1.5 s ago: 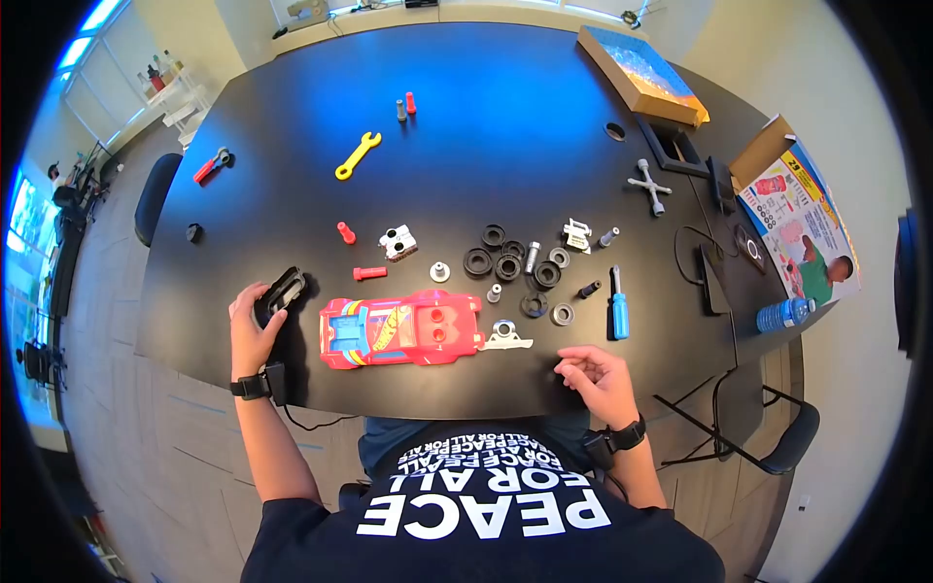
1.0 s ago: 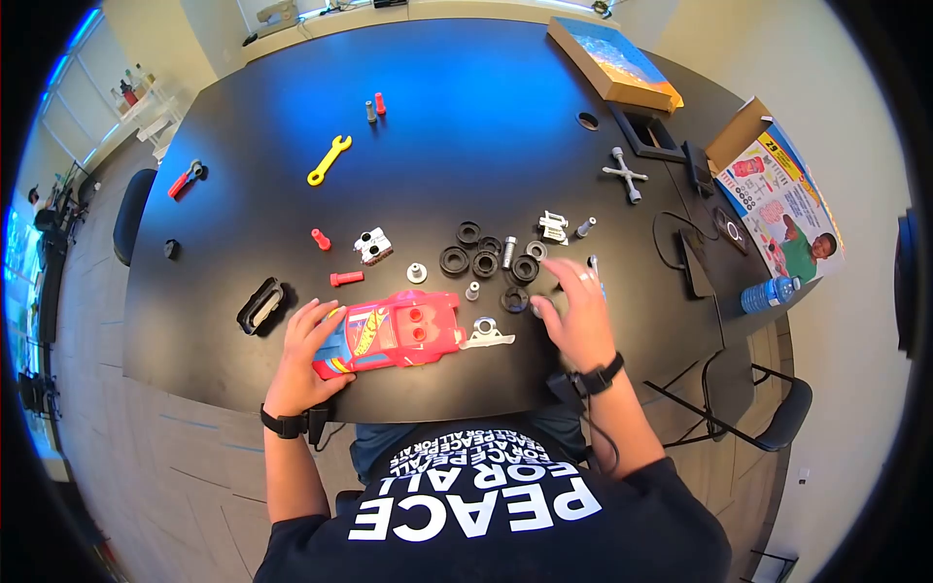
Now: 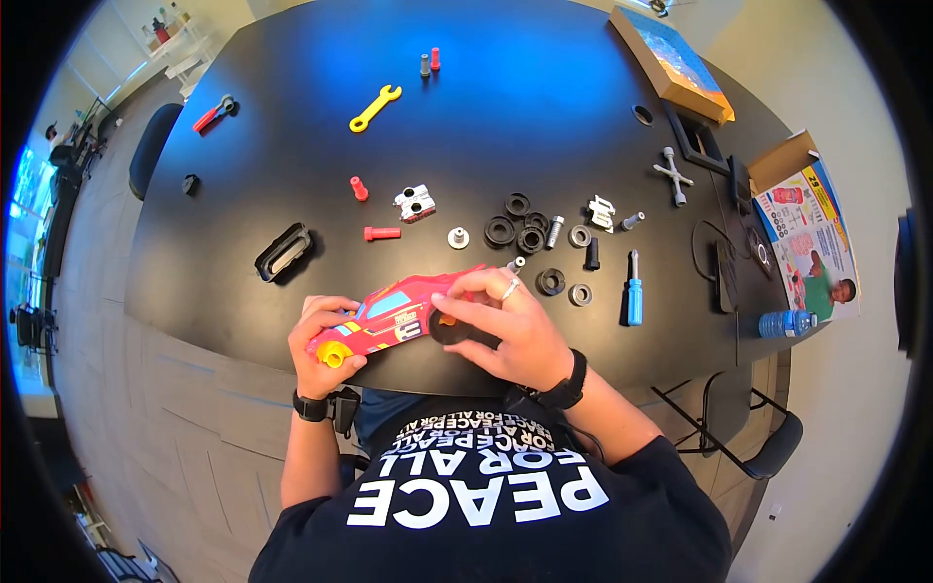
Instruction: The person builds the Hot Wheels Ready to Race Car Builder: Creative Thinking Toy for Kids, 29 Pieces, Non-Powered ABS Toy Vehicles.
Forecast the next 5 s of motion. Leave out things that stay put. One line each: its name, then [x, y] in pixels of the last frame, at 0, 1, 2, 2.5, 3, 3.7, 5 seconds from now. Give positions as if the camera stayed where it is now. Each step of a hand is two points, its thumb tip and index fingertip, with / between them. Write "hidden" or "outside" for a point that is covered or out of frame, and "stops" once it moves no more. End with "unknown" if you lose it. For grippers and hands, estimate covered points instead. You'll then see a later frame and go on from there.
black wheel rim ring: [550, 281] [554, 281] [455, 318] [453, 316] [450, 323] [458, 310] [448, 308]
right hand: [458, 339]/[437, 296] [548, 299]/[551, 254] [472, 333]/[439, 295] [469, 333]/[438, 294] [461, 335]/[430, 303] [464, 329]/[442, 280] [455, 329]/[435, 292]

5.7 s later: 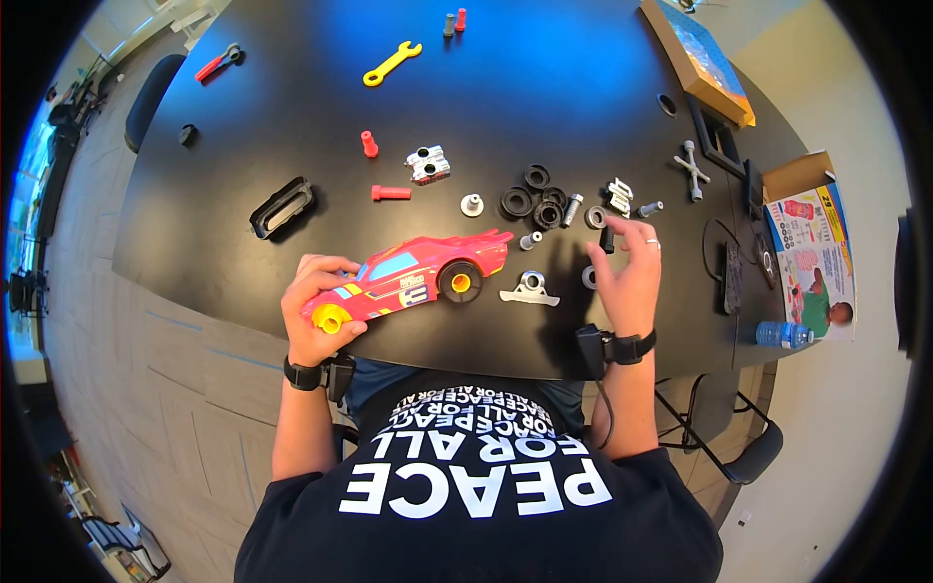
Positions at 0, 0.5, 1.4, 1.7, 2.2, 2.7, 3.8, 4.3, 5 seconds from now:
red toy car body: [404, 277] [405, 276] [418, 291] [425, 289] [433, 307] stops
black toy tire: [459, 281] [457, 276] [477, 286] [483, 280] [493, 294] [498, 296] hidden hidden hidden
black wheel rim ring: [461, 283] [459, 276] [479, 286] [486, 280] [496, 295] hidden hidden hidden hidden
black toy bolt: [606, 238] [583, 257] [489, 289] [498, 284] [507, 299] [510, 300] [507, 308] stops
blue-handled toy screwdriver: [644, 281] [644, 281] [647, 276] [592, 308] [570, 311] [562, 319] [553, 326] [548, 331] [539, 334]
left hand: [371, 325]/[347, 281] [384, 329]/[346, 290] [407, 348]/[364, 312] [416, 346]/[375, 311] [428, 362]/[385, 326] [436, 366]/[395, 332] [437, 374]/[402, 343] [439, 374]/[405, 344] [431, 371]/[398, 341]
right hand: [592, 243]/[603, 220] [588, 271]/[593, 252] [635, 283]/[656, 268] [596, 312]/[608, 294] [571, 323]/[578, 309] [559, 325]/[575, 295] [549, 328]/[568, 286] [549, 329]/[563, 288] [533, 342]/[540, 317]

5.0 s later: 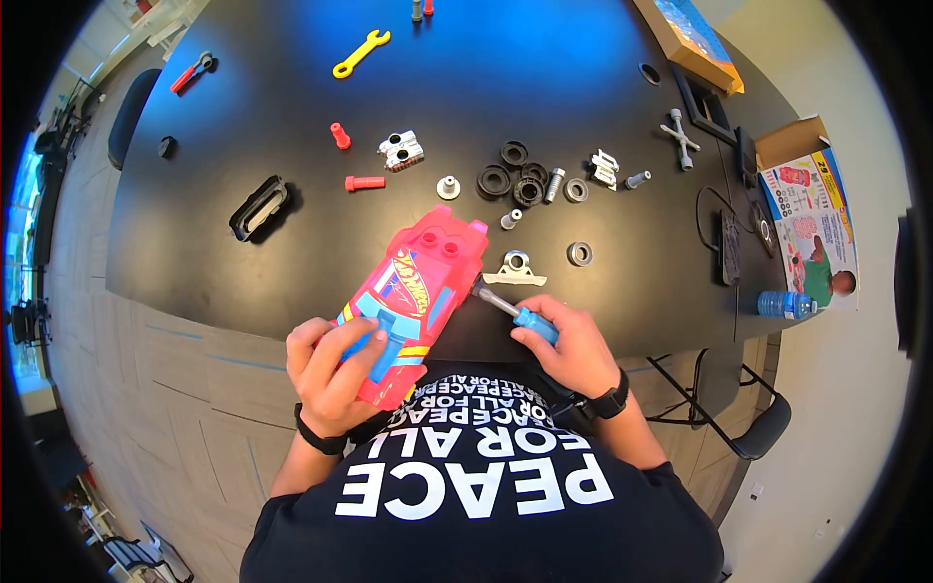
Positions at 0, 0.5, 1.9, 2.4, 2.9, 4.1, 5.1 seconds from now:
red toy car body: [413, 300] [386, 285] [389, 279] [391, 283] [394, 270] [410, 275] [417, 265]
black toy tire: hidden [448, 271] [444, 270] [451, 268] [453, 232] [472, 248] [488, 232]
black wheel rim ring: hidden [451, 271] [446, 270] [454, 268] [456, 231] [473, 248] [491, 232]
black toy bolt: [478, 289] [454, 272] [448, 271] [457, 268] [460, 231] [476, 248] [493, 231]
blue-handled toy screwdriver: [522, 316] [530, 267] [564, 269] [520, 200] [478, 363] [612, 272] [482, 316]
gray toy bolt: [510, 219] [511, 218] [589, 220] stops
black toy tire: [528, 191] [528, 191] [528, 191] [480, 254] [401, 360] [356, 343] [395, 337]
gray wheel rim ring: [579, 254] [579, 254] [579, 254] [579, 254] [579, 254] [566, 260] [411, 336]
left hand: [414, 361]/[375, 333] [385, 350]/[336, 312] [369, 341]/[336, 314] [376, 343]/[346, 315] [387, 328]/[358, 301] [405, 371]/[337, 321] [422, 370]/[362, 316]
right hand: [519, 325]/[526, 299] [528, 265]/[511, 224] [549, 265]/[549, 245] [522, 207]/[524, 174] [418, 391]/[401, 337] [570, 269]/[565, 240] [421, 327]/[412, 306]

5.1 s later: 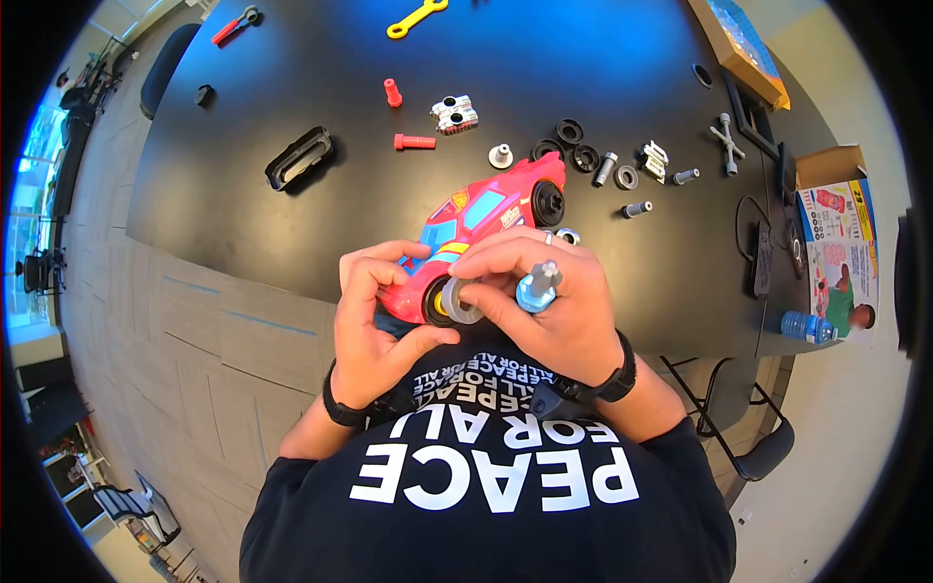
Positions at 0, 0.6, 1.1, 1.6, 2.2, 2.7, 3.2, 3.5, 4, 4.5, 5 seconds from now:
red toy car body: [469, 227] [466, 224] [467, 225] [461, 226] [455, 228] [485, 243] [461, 216] [470, 215] [469, 233] [492, 240] [483, 237]
black toy tire: [547, 203] [537, 193] [539, 197] [531, 191] [524, 199] [554, 225] [523, 190] [528, 178] [537, 195] [555, 218] [546, 214]
black wheel rim ring: [550, 203] [540, 193] [542, 197] [533, 191] [526, 199] [557, 226] [525, 190] [530, 179] [538, 195] hidden hidden
black toy bolt: [553, 203] [545, 193] [546, 199] [537, 192] [529, 200] [561, 226] [528, 190] [535, 179] [543, 195] [561, 218] hidden
blue-handled toy screwdriver: [538, 286] [512, 319] [506, 318] [564, 285] [638, 235] [545, 309] [554, 291] [524, 304] [539, 302] [580, 352] [575, 348]
gray toy bolt: [637, 208] [637, 208] [637, 208] [637, 208] [620, 228] [491, 334] [486, 310] [491, 309] [463, 319] [509, 335] [511, 331]
black toy tire: [439, 300] [436, 303] [440, 309] [433, 301] [416, 304] [473, 330] [472, 309] [479, 309] [452, 315] [494, 333] [500, 332]
gray wheel rim ring: [461, 299] [445, 297] [445, 304] [438, 297] [422, 301] [486, 329] [482, 302] [490, 303] [456, 311] [506, 326] [507, 325]
left hand: [462, 339]/[404, 275] [460, 335]/[404, 282] [463, 336]/[410, 288] [449, 335]/[396, 284] [437, 326]/[381, 282] [464, 335]/[429, 301] [464, 329]/[422, 292] [467, 333]/[426, 295] [456, 319]/[410, 296] [461, 319]/[444, 309] [458, 319]/[450, 315]
right hand: [471, 291]/[467, 267] [462, 317]/[450, 289] [458, 316]/[453, 291] [517, 288]/[518, 264] [609, 235]/[612, 209] [492, 345]/[497, 318] [522, 321]/[524, 291] [486, 334]/[496, 281] [528, 337]/[526, 292] [586, 360]/[583, 329] [574, 368]/[604, 290]

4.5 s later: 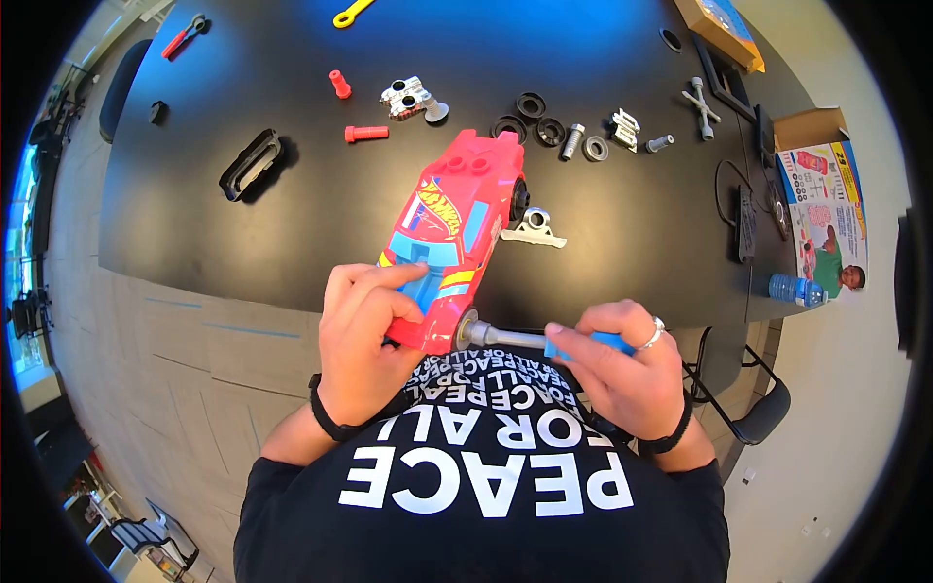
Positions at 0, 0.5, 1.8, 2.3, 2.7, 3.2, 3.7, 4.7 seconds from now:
red toy car body: [452, 230] [443, 228] [443, 227] [449, 235] [418, 242] [608, 193] [496, 272] [417, 199]
black toy tire: [519, 200] [509, 196] [509, 193] [499, 208] [491, 219] [569, 197] hidden hidden
black wheel rim ring: hidden hidden hidden hidden [493, 219] [571, 199] hidden hidden
black toy bolt: [525, 200] hidden hidden hidden [494, 219] [566, 200] hidden hidden
blue-handled toy screwdriver: [557, 343] [552, 336] [547, 336] [540, 335] [590, 276] [615, 280] [574, 319] [426, 300]
gray toy bolt: [478, 332] [477, 327] [472, 321] [448, 337] [332, 315] [443, 268] hidden hidden
black toy tire: [464, 329] [471, 327] [469, 324] [391, 319] [331, 314] [447, 261] hidden hidden
gray wheel rim ring: [468, 329] [473, 327] [472, 324] [444, 339] [331, 315] [438, 261] hidden hidden
black toy tire: [509, 130] [509, 130] [509, 130] [509, 130] [509, 130] [509, 130] [509, 130] [377, 279]
left hand: [428, 316]/[407, 310] [426, 316]/[414, 315] [424, 314]/[415, 311] [405, 315]/[394, 314] [365, 312]/[324, 280] [479, 304]/[462, 208] [447, 335]/[433, 270] [397, 274]/[362, 225]
right hand: [564, 350]/[558, 319] [553, 357]/[578, 272] [542, 362]/[577, 257] [535, 348]/[540, 319] [537, 288]/[559, 235] [546, 271]/[580, 216] [555, 278]/[554, 243] [408, 302]/[374, 240]

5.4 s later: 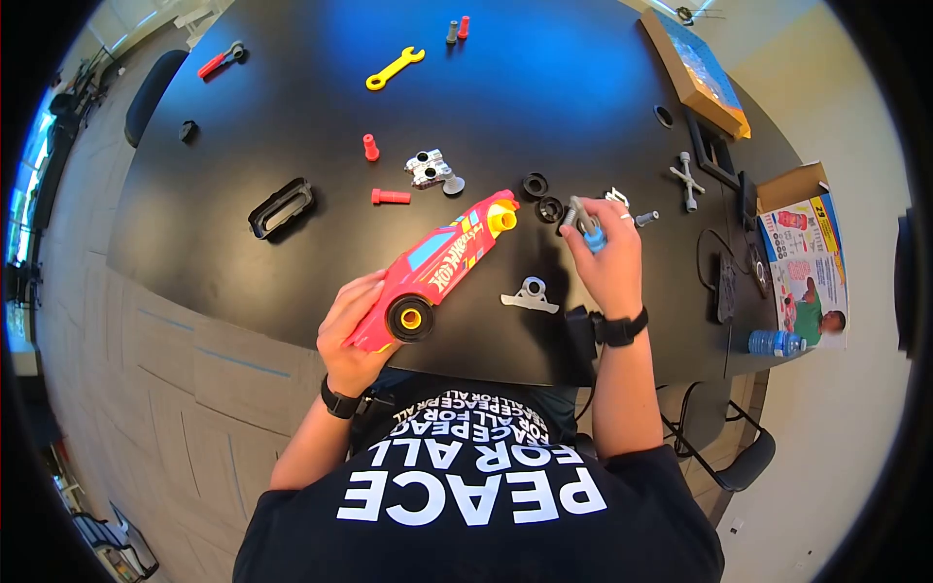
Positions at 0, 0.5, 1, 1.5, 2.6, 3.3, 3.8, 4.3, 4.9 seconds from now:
blue-handled toy screwdriver: [589, 229] [613, 223] [598, 214] [554, 213] [444, 330] [499, 332] [581, 254] [572, 210] [482, 367]
black toy tire: [410, 318] [417, 329] [404, 326] [414, 328] [411, 335] [412, 330] [408, 328] [410, 329] [420, 338]
black wheel rim ring: [548, 210] [548, 210] [548, 210] hidden [407, 335] [414, 331] [411, 329] [413, 332] [423, 340]
gray toy bolt: [567, 220] [567, 220] [567, 220] [567, 220] [567, 220] [567, 220] [567, 220] [525, 259] [436, 338]
left hand: [414, 326]/[385, 278] [414, 329]/[388, 286] [409, 329]/[378, 287] [419, 335]/[385, 290] [425, 346]/[387, 295] [423, 345]/[382, 294] [427, 347]/[384, 292] [425, 348]/[383, 294] [433, 354]/[393, 300]
right hand: [559, 228]/[574, 201] [589, 231]/[604, 204] [571, 226]/[590, 192] [548, 220]/[549, 199] [421, 326]/[413, 309] [448, 329]/[441, 286] [561, 253]/[571, 230] [561, 214]/[577, 202] [445, 350]/[443, 328]

